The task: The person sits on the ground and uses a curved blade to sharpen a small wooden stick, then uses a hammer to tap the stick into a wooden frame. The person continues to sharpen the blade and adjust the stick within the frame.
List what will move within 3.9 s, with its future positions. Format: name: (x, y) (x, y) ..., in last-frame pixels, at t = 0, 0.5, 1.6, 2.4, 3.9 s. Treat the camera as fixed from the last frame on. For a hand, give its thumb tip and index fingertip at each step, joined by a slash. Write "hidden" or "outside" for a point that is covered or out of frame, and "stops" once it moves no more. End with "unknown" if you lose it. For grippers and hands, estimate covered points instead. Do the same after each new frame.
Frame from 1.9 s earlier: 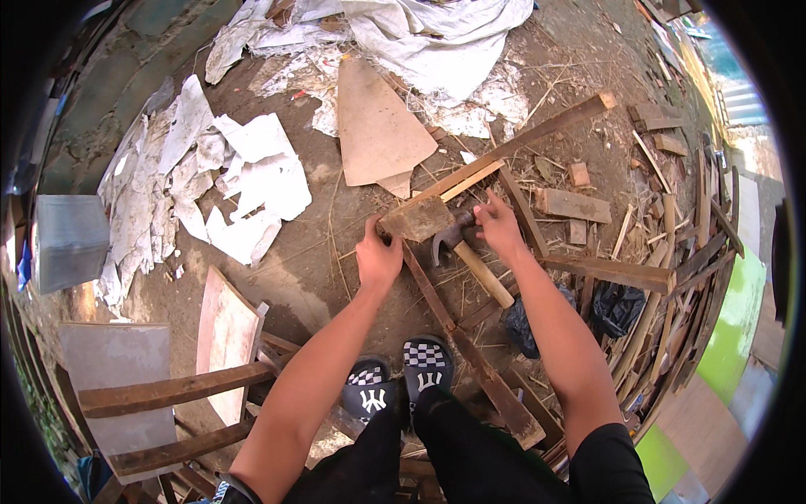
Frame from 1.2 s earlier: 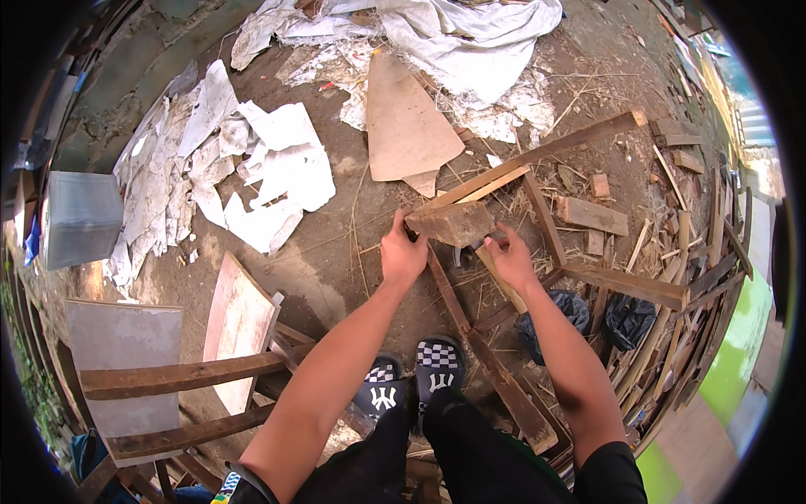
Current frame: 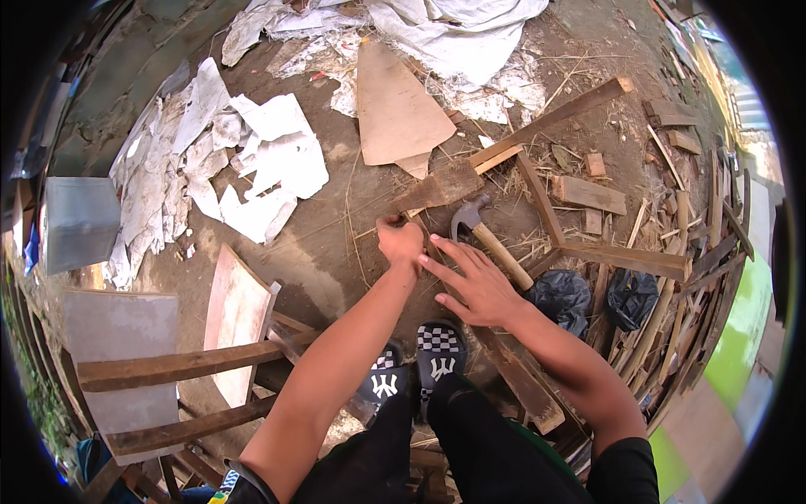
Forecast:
wooden chair frame with four legs: (497, 233) (498, 232) (496, 234) (513, 239) (513, 239)
claw hammer with wooden handle: (491, 242) (484, 236) (502, 239) (687, 391) (521, 248)
left hand: (404, 224)/(396, 219) (409, 208)/(395, 215) (421, 243)/(414, 243) (441, 503)/(445, 461) (417, 298)/(410, 278)
right hand: (442, 291)/(426, 250) (489, 254)/(499, 245) (492, 244)/(499, 260) (658, 427)/(645, 433) (519, 267)/(530, 267)

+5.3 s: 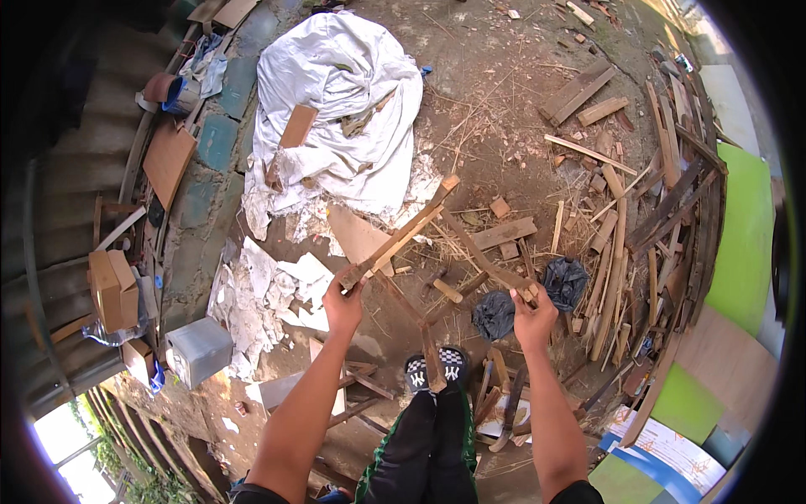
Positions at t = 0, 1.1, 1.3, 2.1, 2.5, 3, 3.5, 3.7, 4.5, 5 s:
wooden chair frame with four legs: (441, 267) (452, 127) (457, 133) stops
small wooden stool with three-slat top: hidden hidden (444, 464) (444, 464) (436, 464) outside (520, 465) (469, 387) (422, 356) (436, 350)
left hand: (364, 278)/(352, 265) (394, 92)/(384, 89) (374, 111)/(362, 104) (438, 449)/(445, 428) (437, 456)/(441, 435) (467, 496)/(475, 476) (502, 411)/(496, 386) (432, 311)/(422, 288) (458, 332)/(455, 319) (472, 335)/(485, 314)
right hand: (513, 291)/(527, 280) (507, 160)/(531, 161) (475, 233)/(489, 233) (433, 467)/(448, 475) (435, 472)/(437, 478) outside (540, 501)/(545, 496) (505, 428)/(515, 423) (427, 396)/(416, 395) (425, 396)/(430, 411)

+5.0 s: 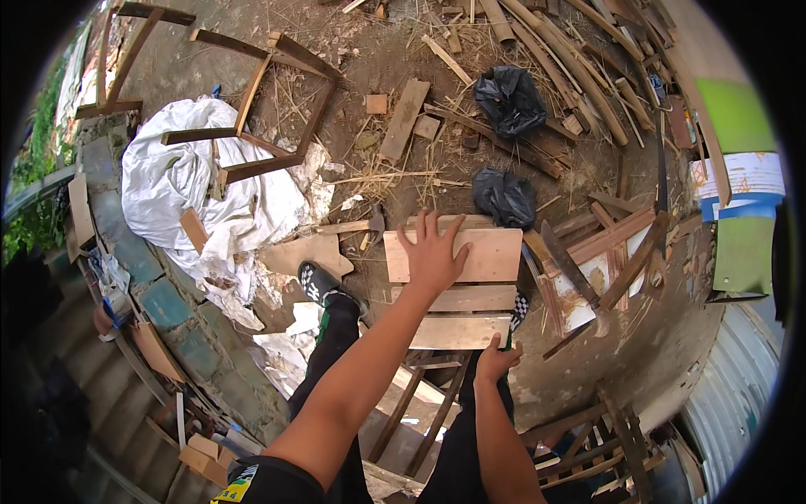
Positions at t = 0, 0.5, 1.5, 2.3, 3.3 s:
wooden chair frame with four legs: (271, 107) (271, 107) (271, 107) (271, 107) (267, 87)
left hand: (469, 244)/(459, 213) (422, 279)/(387, 257) (234, 316)/(226, 304) (219, 292)/(213, 275) (264, 185)/(259, 175)
right hand: (494, 332)/(516, 339) (481, 310)/(502, 298) (295, 312)/(307, 269) (250, 108)/(281, 88) (307, 81)/(307, 58)

